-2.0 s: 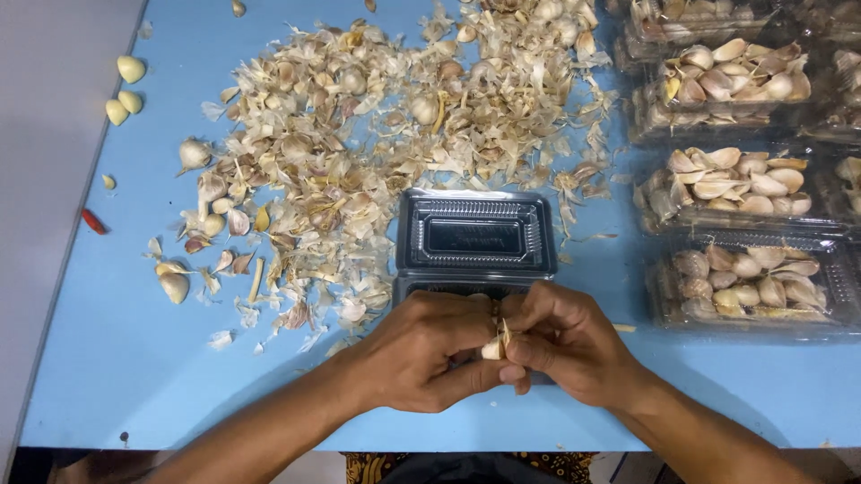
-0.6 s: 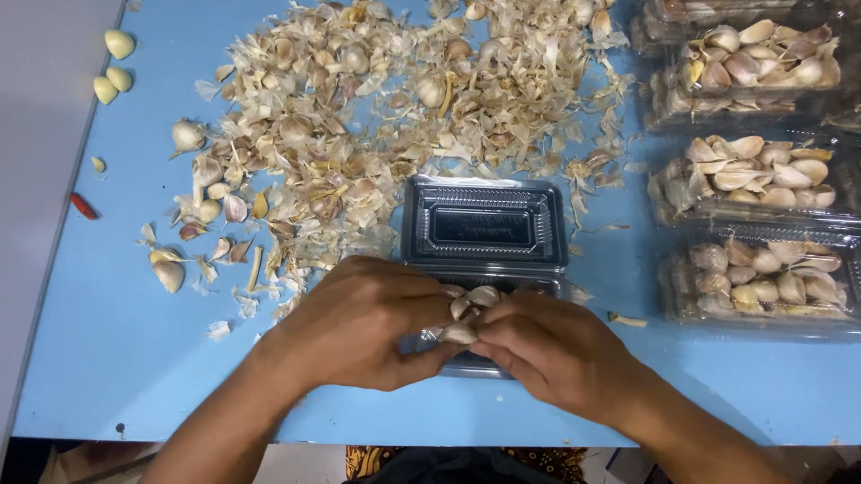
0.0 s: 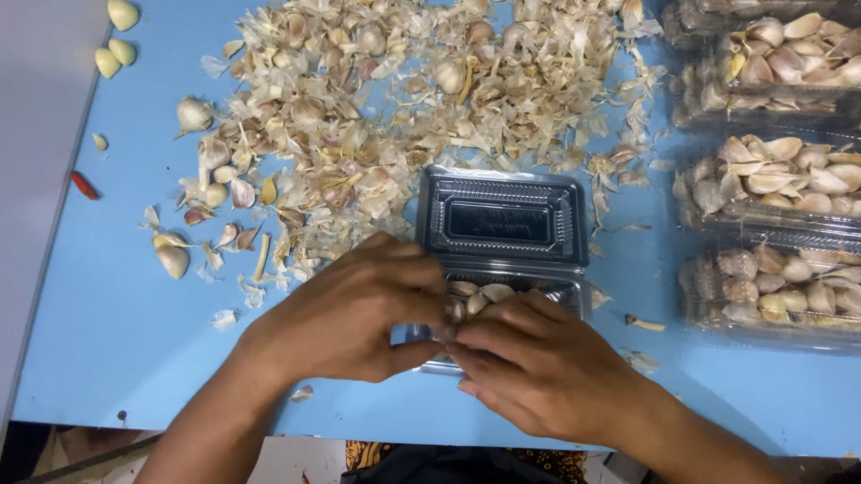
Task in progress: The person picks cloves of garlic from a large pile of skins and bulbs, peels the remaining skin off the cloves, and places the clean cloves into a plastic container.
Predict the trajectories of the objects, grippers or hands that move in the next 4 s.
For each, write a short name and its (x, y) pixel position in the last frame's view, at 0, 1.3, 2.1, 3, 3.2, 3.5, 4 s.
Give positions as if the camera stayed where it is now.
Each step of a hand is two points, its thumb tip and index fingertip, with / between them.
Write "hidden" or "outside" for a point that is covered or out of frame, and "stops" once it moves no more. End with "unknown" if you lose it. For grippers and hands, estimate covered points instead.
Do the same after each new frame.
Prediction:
slender white garlic clove: hidden hidden hidden (273, 228) (295, 214) (391, 234) (533, 309)
left hand: (456, 348)/(446, 335) (272, 222)/(292, 188) (255, 209)/(275, 180) (266, 246)/(270, 243) (311, 231)/(315, 213) (404, 262)/(403, 228) (509, 320)/(524, 303)
right hand: (461, 384)/(455, 351) (520, 382)/(514, 332) (520, 376)/(519, 333) (516, 375)/(513, 340) (517, 366)/(516, 329) (512, 339)/(510, 291) (518, 322)/(522, 289)

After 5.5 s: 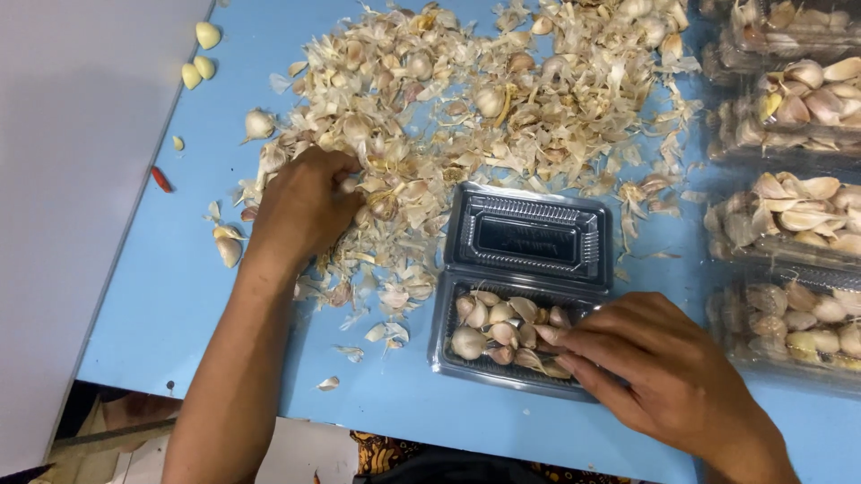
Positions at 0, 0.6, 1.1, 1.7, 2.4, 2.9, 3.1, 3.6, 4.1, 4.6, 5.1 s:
plump pinkish garlic clove: (351, 184) (356, 196) (328, 178) (490, 305) (391, 232) (459, 306) hidden hidden hidden hidden hidden
left hand: (351, 195)/(357, 184) (349, 211)/(362, 202) (339, 193)/(347, 183) (516, 324)/(516, 317) (422, 249)/(430, 236) (448, 300)/(459, 298) (481, 324)/(489, 328) (497, 393)/(503, 342) (366, 223)/(368, 180) (306, 137)/(314, 110) (280, 156)/(282, 131)
right hand: (564, 365)/(554, 335) (562, 372)/(554, 342) (560, 373)/(557, 345) (519, 350)/(528, 317) (568, 324)/(572, 316) (567, 338)/(580, 318) (562, 342)/(575, 323) (534, 368)/(520, 348) (534, 375)/(524, 357) (539, 396)/(529, 369) (437, 208)/(435, 216)

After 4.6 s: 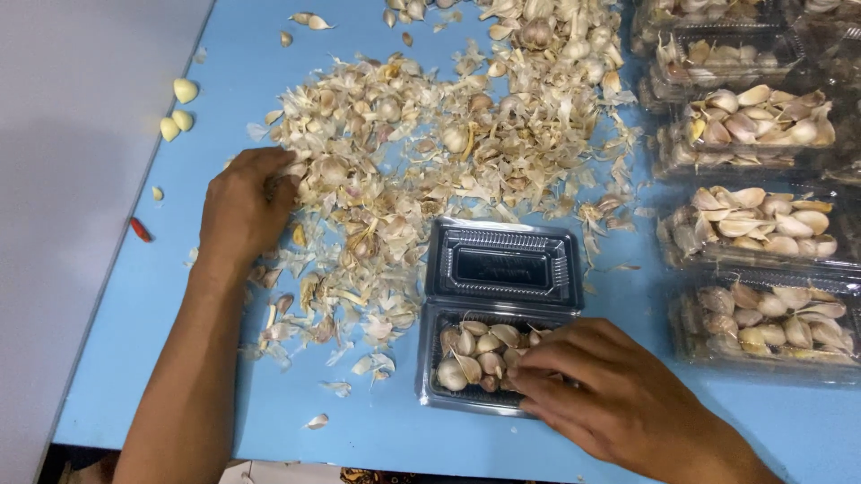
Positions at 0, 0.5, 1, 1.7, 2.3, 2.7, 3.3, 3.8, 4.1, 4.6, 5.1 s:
small garlic clove: hidden hidden hidden (288, 202) (293, 181) (319, 191) (425, 287) (468, 329) hidden hidden hidden
tan garlic clove: hidden hidden hidden hidden hidden (402, 183) (554, 331) (539, 356) (537, 353) hidden hidden
left hand: (288, 182)/(295, 157) (264, 201)/(265, 177) (279, 216)/(277, 202) (289, 215)/(286, 202) (297, 188)/(293, 175) (324, 203)/(331, 179) (427, 304)/(443, 269) (462, 344)/(469, 332) (466, 360)/(486, 347) (458, 379)/(476, 356) (442, 369)/(455, 360)
right hand: (523, 410)/(511, 384) (415, 241)/(414, 248) (321, 187)/(300, 198) (316, 201)/(304, 187) (312, 186)/(309, 186) (408, 190)/(395, 195) (566, 352)/(549, 337) (557, 379)/(542, 368) (562, 384)/(553, 378) (496, 276)/(481, 270) (472, 258)/(457, 248)

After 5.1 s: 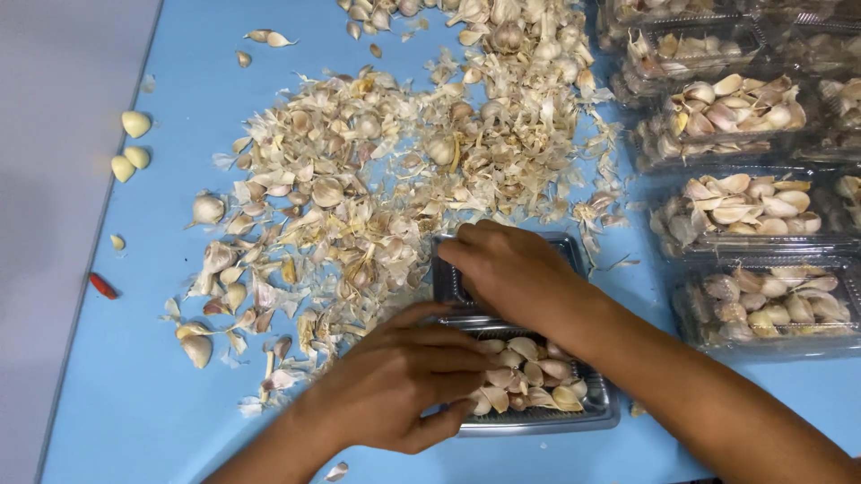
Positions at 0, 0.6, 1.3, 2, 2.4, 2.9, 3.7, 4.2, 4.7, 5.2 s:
clear plastic clamshell container: (518, 335) (517, 332) (510, 334) (512, 333) (523, 340) (525, 357) (517, 359) (519, 364) (517, 364) (518, 340)
left hand: (472, 399)/(481, 385) (451, 325)/(436, 276) (451, 328)/(435, 266) (450, 320)/(429, 253) (450, 316)/(446, 262) (452, 340)/(467, 328) (456, 347)/(466, 334) (462, 351)/(468, 337) (463, 352)/(469, 335) (452, 317)/(444, 316)
right hand: (475, 271)/(457, 262) (590, 296)/(593, 273) (579, 327)/(580, 284) (598, 326)/(605, 278) (601, 327)/(629, 259) (602, 341)/(606, 319) (567, 359)/(571, 338) (558, 371)/(558, 346) (550, 373)/(552, 357) (598, 321)/(598, 287)

